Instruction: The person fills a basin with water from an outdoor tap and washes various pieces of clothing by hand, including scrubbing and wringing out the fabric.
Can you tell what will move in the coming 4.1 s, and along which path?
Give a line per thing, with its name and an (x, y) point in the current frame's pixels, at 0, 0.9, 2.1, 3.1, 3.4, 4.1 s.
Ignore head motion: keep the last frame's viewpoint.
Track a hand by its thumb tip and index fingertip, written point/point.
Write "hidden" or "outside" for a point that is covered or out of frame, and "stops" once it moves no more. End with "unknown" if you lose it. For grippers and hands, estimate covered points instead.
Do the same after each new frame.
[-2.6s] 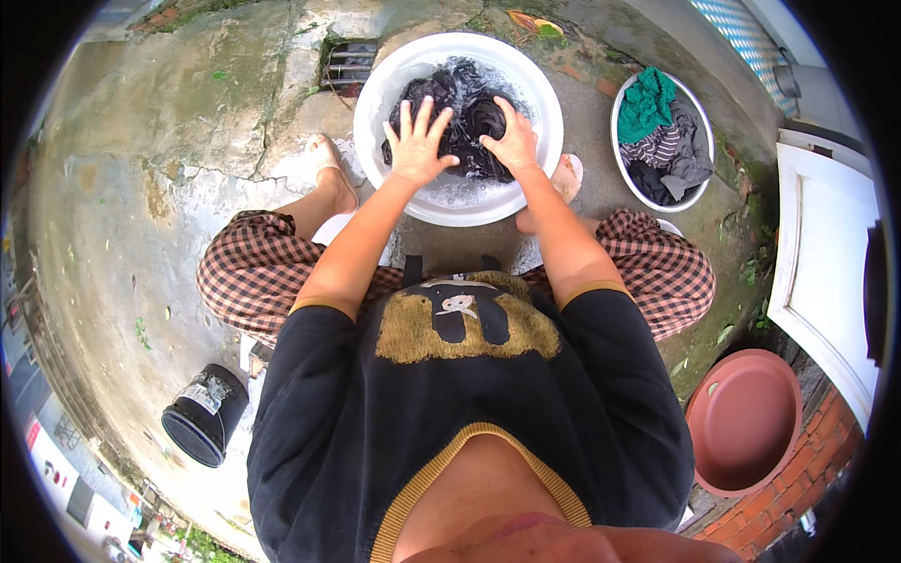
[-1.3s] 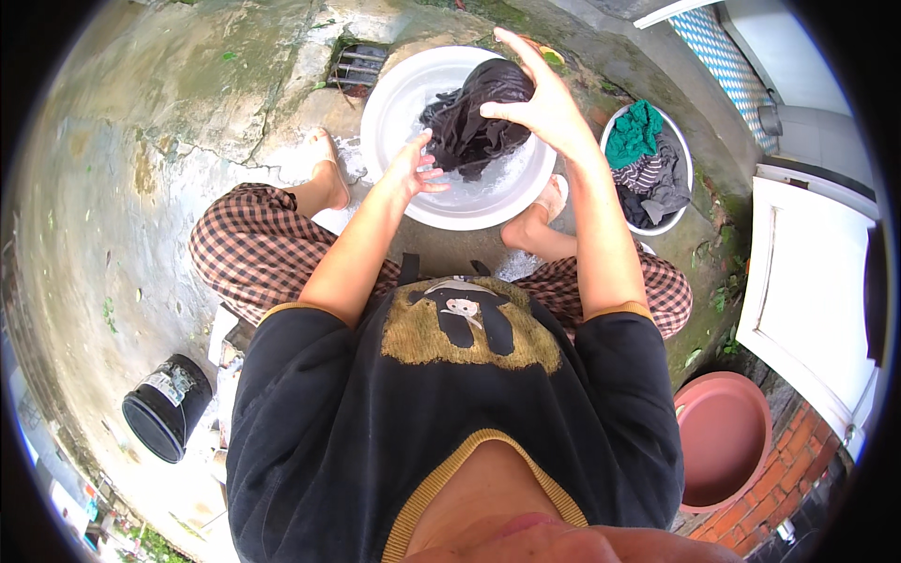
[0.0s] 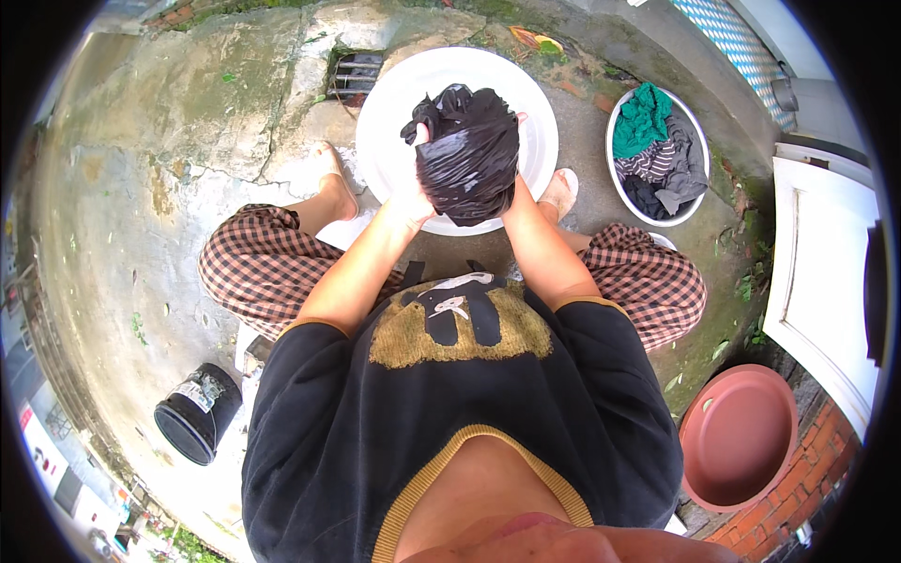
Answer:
black garment: (466, 152) (462, 92) (454, 158) (660, 300) (643, 284) hidden
left hand: (418, 126)/(469, 131) (414, 76)/(403, 61) (490, 214)/(495, 203) (470, 135)/(477, 121) (449, 142)/(453, 127) (452, 164)/(455, 149)
right hand: (491, 111)/(470, 111) (529, 65)/(504, 56) (418, 139)/(415, 130) (674, 264)/(679, 267) (653, 237)/(657, 236) (629, 119)/(669, 104)

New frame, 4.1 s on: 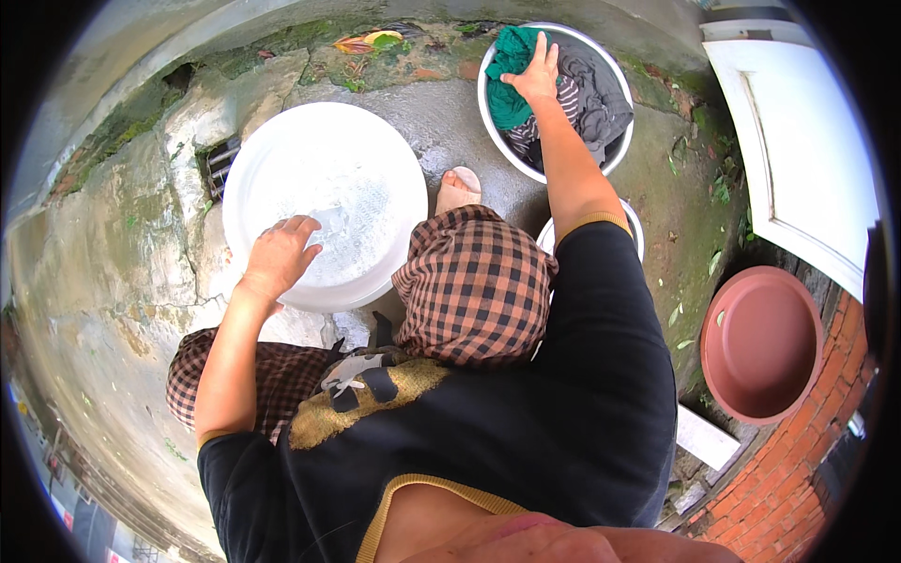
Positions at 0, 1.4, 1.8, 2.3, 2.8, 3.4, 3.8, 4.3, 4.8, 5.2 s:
green garment with elastic waistband: (510, 73) (266, 203) (218, 292) (327, 199) (337, 207) (350, 202) (262, 198) (187, 286) (296, 223) (298, 270)
left hand: (315, 245)/(312, 228) (272, 196)/(278, 170) (271, 175)/(261, 150) (293, 201)/(279, 178) (338, 225)/(334, 195) (314, 204)/(320, 181) (193, 180)/(199, 161) unknown
right hand: (505, 74)/(544, 36) (268, 152)/(277, 118) (239, 158)/(225, 120) (368, 137)/(382, 120) (362, 210)/(353, 183) (357, 153)/(364, 141) (315, 64)/(307, 71) unknown

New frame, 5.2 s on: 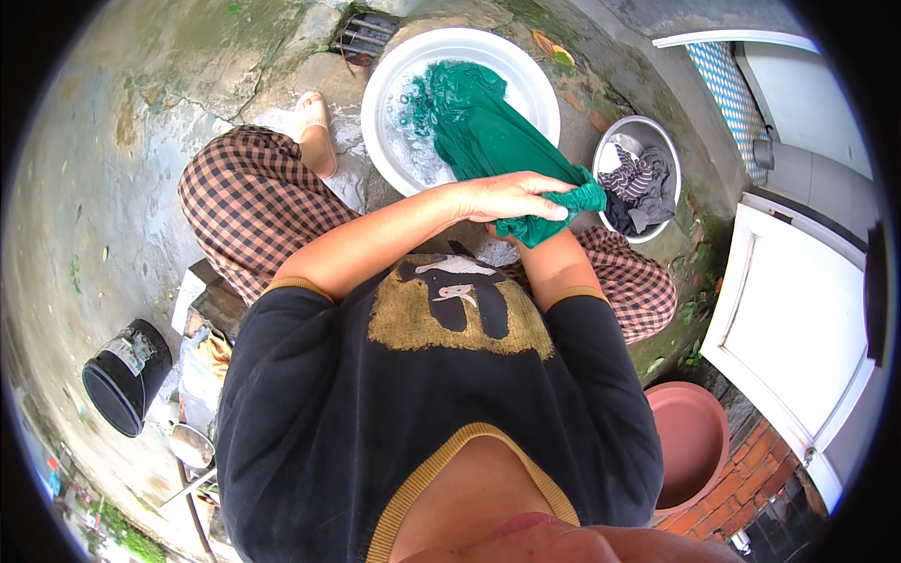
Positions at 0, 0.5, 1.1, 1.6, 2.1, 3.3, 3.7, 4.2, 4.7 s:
green garment with elastic waistband: (496, 144) (493, 124) (483, 126) (491, 128) (472, 133) (526, 99) (516, 72) (474, 103) (502, 122)
left hand: (562, 212)/(577, 198) (505, 135)/(500, 106) (550, 181)/(566, 158) (501, 132)/(489, 106) (531, 153)/(534, 145) (417, 76)/(411, 71) (474, 137)/(470, 161) (413, 100)/(417, 96) (568, 103)/(564, 98)
right hand: (501, 131)/(486, 125) (517, 116)/(502, 108) (508, 126)/(493, 116) (513, 115)/(497, 104) (510, 128)/(494, 117) (777, 89)/(753, 61) (766, 27)/(748, 20) (540, 74)/(548, 66) (462, 130)/(457, 105)

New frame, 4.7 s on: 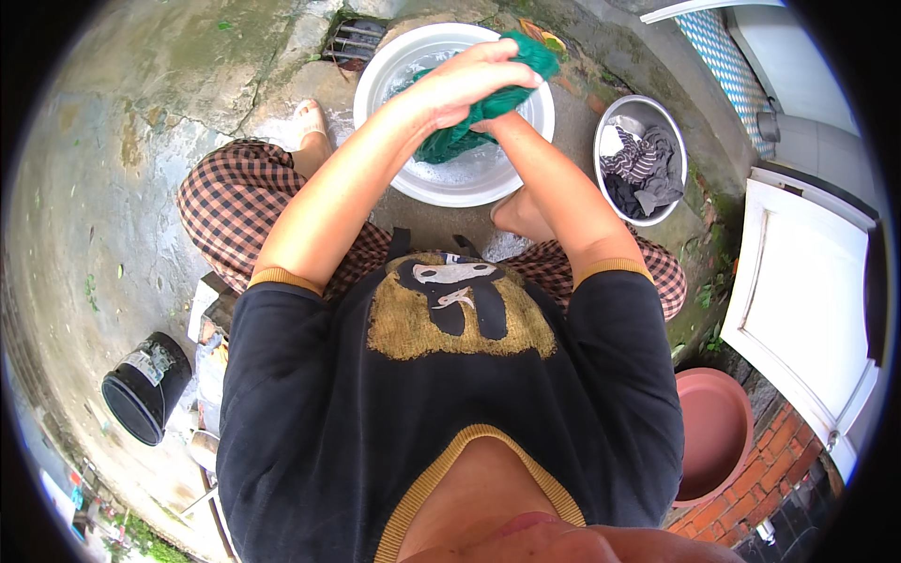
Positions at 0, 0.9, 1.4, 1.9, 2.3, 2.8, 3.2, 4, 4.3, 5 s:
green garment with elastic waistband: (483, 110) (490, 102) (448, 117) (478, 107) (470, 130) (464, 121) (474, 126) (480, 136) (454, 123) (437, 121)
left hand: (539, 81)/(536, 76) (482, 119)/(463, 75) (498, 117)/(511, 95) (495, 133)/(485, 89) (490, 125)/(495, 110) (515, 139)/(515, 118) (490, 124)/(495, 109) (473, 104)/(467, 90) (387, 76)/(381, 81) (435, 27)/(460, 29)
right hand: (449, 123)/(442, 98) (490, 109)/(492, 80) (492, 115)/(479, 101) (508, 87)/(497, 68) (478, 111)/(478, 82) (475, 110)/(483, 80) (468, 115)/(475, 81) (473, 107)/(471, 100) (516, 106)/(520, 108) (459, 57)/(465, 36)

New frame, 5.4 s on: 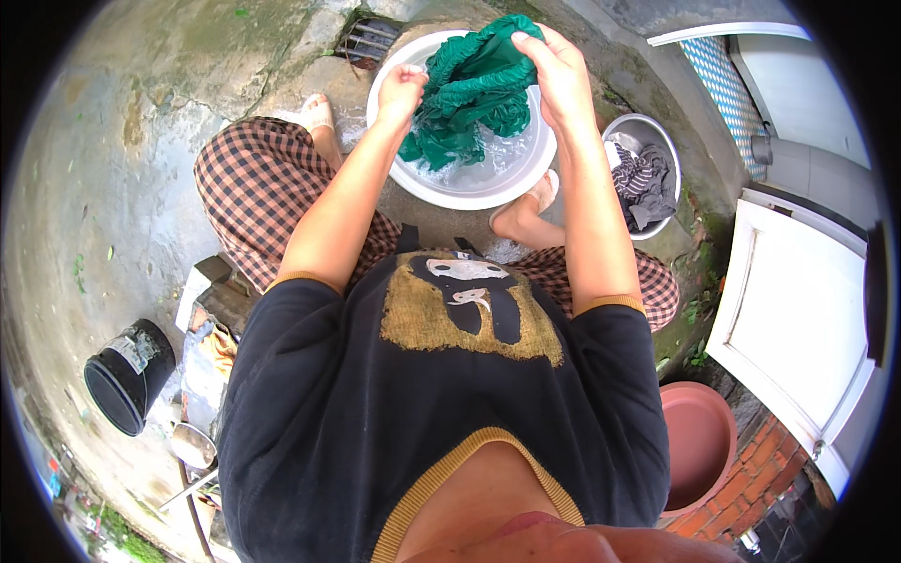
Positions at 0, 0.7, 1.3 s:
green garment with elastic waistband: (472, 87) (512, 85) (466, 115)
left hand: (428, 74)/(422, 72) (483, 22)/(487, 1) (440, 156)/(465, 133)
right hand: (519, 38)/(507, 29) (626, 78)/(626, 63) (477, 128)/(473, 99)

